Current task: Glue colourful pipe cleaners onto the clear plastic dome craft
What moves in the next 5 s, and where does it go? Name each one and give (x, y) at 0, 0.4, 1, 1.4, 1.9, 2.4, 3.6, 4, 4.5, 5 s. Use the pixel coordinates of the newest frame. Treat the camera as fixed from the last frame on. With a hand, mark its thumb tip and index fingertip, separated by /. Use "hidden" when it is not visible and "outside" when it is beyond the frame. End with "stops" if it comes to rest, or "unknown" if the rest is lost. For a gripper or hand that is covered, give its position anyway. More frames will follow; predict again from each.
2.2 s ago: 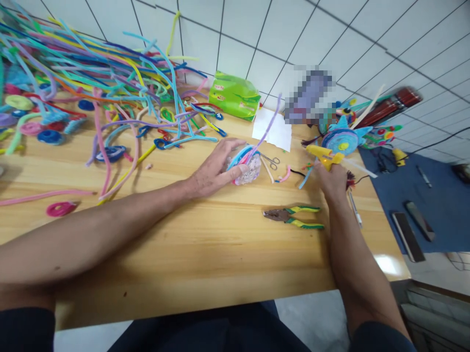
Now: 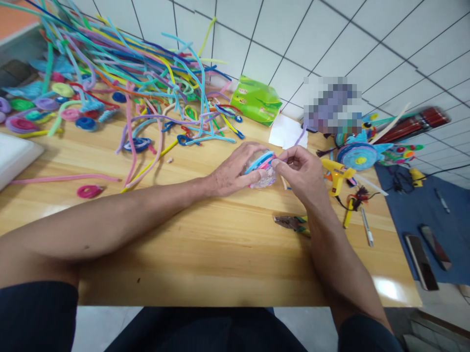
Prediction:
left hand: (265, 175)/(270, 152) (265, 176)/(270, 153) (264, 176)/(270, 153) (264, 176)/(270, 154) (264, 175)/(270, 154) (264, 176)/(270, 153) (265, 174)/(269, 152) (257, 187)/(269, 149) (258, 187)/(270, 151) (264, 178)/(268, 149)

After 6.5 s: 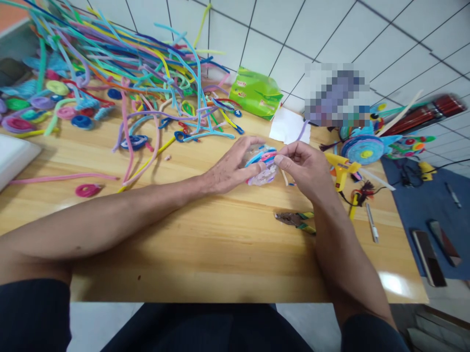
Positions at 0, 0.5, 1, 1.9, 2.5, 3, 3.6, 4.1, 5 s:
left hand: (264, 167)/(266, 145) (268, 162)/(262, 146) (264, 163)/(267, 145) (266, 167)/(264, 144) (264, 168)/(261, 142) (263, 164)/(262, 143) (260, 178)/(267, 143) (260, 177)/(267, 145) (265, 164)/(266, 143)
right hand: (269, 160)/(277, 159) (265, 161)/(274, 159) (266, 160)/(275, 160) (265, 161)/(275, 157) (268, 161)/(278, 157) (268, 161)/(277, 159) (269, 162)/(279, 159) (270, 163)/(279, 161) (274, 155)/(281, 150)

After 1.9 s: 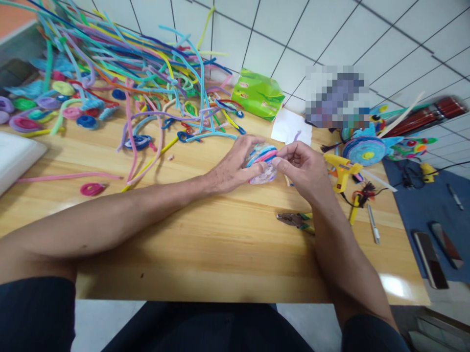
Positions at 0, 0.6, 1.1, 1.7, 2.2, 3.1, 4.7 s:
left hand: (268, 167)/(266, 144) (266, 168)/(263, 142) (265, 164)/(264, 143) (262, 179)/(269, 144) (262, 177)/(269, 146) (267, 165)/(268, 144) (264, 163)/(264, 143)
right hand: (267, 161)/(277, 158) (270, 161)/(279, 157) (270, 162)/(279, 160) (271, 163)/(281, 159) (272, 163)/(281, 161) (276, 156)/(283, 150) (337, 169)/(342, 172)

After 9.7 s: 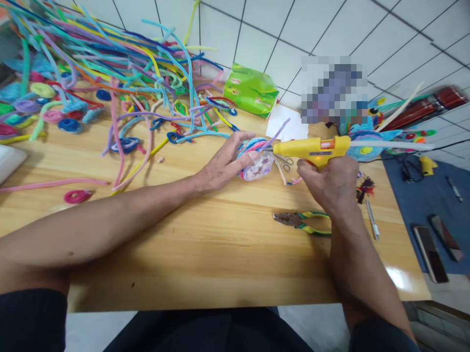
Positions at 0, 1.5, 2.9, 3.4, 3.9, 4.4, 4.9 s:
yellow hot glue gun: (318, 149) (320, 148) (340, 167) stops
right hand: (301, 161)/(307, 164) (302, 162)/(308, 165) (328, 172)/(332, 172) (299, 163)/(294, 157) (276, 151)/(268, 151) stops

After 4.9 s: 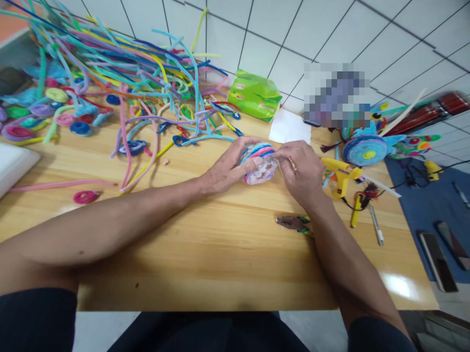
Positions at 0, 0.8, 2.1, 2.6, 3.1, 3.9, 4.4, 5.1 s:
left hand: (263, 161)/(261, 143) (261, 166)/(260, 143) (259, 165)/(261, 143) (259, 169)/(261, 144) (260, 164)/(258, 145) (260, 165)/(258, 145) (257, 170)/(257, 145) (258, 171)/(259, 145)
right hand: (280, 156)/(269, 157) (281, 158)/(268, 158) (259, 171)/(268, 159) (256, 175)/(267, 157) (253, 178)/(264, 158) stops

